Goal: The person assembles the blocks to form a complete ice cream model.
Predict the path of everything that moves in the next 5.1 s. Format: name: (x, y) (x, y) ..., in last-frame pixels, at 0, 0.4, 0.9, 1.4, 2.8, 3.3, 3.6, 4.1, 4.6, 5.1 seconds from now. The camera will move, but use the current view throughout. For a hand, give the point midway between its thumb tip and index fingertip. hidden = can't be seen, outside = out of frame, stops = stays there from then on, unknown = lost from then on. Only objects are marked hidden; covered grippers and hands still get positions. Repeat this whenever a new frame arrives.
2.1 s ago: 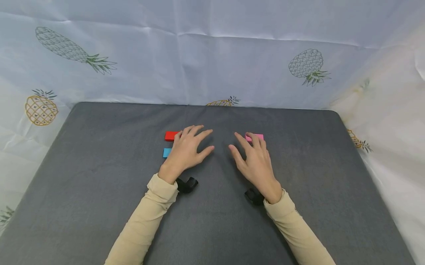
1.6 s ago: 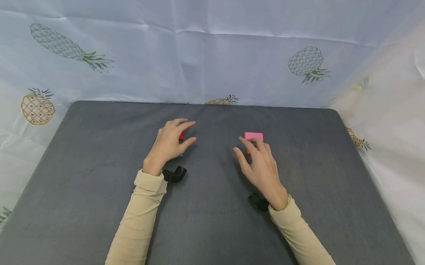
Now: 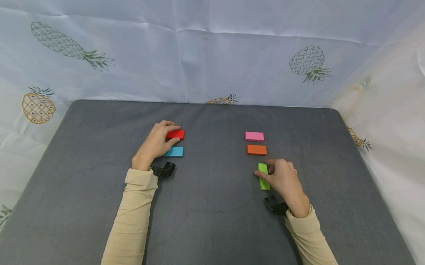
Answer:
red block: (175, 135) (175, 135) (175, 134) (175, 134) (189, 134) (194, 134) (197, 135) (203, 140) (209, 144) (213, 148)
lime green block: (264, 177) (264, 176) (263, 177) (261, 175) (243, 175) (236, 174) (229, 172) (220, 174) (215, 173) (215, 173)
left hand: (177, 133) (177, 134) (176, 134) (176, 134) (192, 134) (197, 135) (201, 136) (207, 141) (214, 145) (217, 149)
right hand: (261, 172) (262, 176) (261, 176) (260, 173) (240, 173) (232, 173) (226, 171) (215, 172) (211, 173) (211, 174)

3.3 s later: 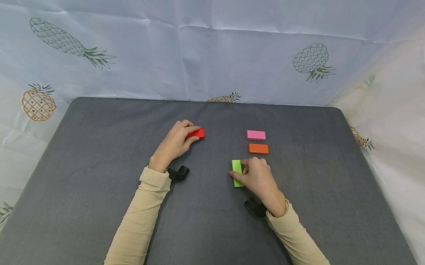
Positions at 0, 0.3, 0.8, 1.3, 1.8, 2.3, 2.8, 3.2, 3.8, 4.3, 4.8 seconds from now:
red block: (196, 134) (199, 135) (206, 140) (211, 144) (215, 148) (216, 149) stops
lime green block: (238, 173) (231, 172) (221, 173) (216, 173) stops
left hand: (199, 134) (202, 135) (209, 140) (215, 144) (219, 148) (219, 150) (219, 148) (218, 149) stops
right hand: (234, 172) (227, 170) (216, 171) (212, 172) (213, 173) (214, 175) (214, 174) (213, 172) (212, 169) (212, 169) (218, 156)

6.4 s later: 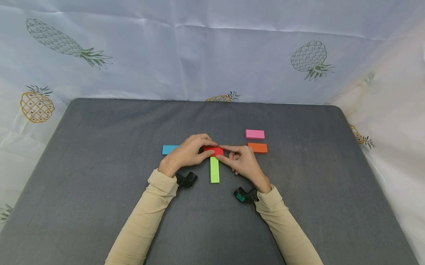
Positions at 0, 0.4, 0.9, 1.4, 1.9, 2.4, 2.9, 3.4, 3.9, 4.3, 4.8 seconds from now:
blue block: (171, 150) (171, 150) (171, 150) (173, 150) (173, 149) (175, 148) (178, 146) (185, 144) (192, 143) (194, 143) (195, 143)
left hand: (215, 150) (197, 143) (178, 144) (177, 153) (178, 152) (177, 150) (178, 149) (185, 145) (192, 144) (194, 145) (196, 145)

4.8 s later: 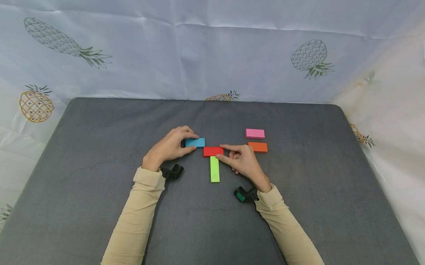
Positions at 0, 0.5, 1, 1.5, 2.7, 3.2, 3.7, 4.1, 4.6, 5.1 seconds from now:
blue block: (195, 143) (195, 142) (195, 142) (200, 142) (208, 142) (211, 142) stops
left hand: (196, 144) (188, 140) (185, 143) (190, 142) (199, 143) (202, 143) stops

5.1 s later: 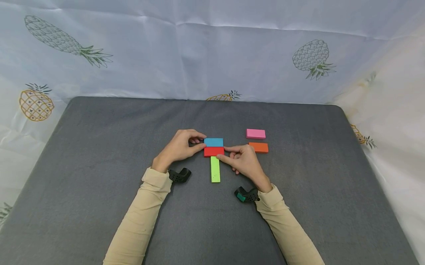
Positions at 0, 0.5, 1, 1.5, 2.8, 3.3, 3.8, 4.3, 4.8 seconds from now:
right hand: (219, 154) (219, 154) (219, 154) (229, 148) (258, 143) (257, 146) (256, 150) (256, 150) (253, 145)

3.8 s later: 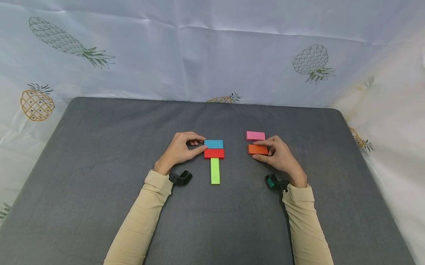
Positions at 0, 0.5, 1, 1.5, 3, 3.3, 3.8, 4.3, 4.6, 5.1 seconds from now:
orange block: (258, 149) (258, 148) (256, 145) (248, 137) (232, 132) (229, 135) (227, 135) (225, 134) stops
right hand: (256, 152) (256, 152) (253, 147) (244, 140) (229, 135) (226, 137) (224, 137) (225, 136) (230, 134) (226, 135)

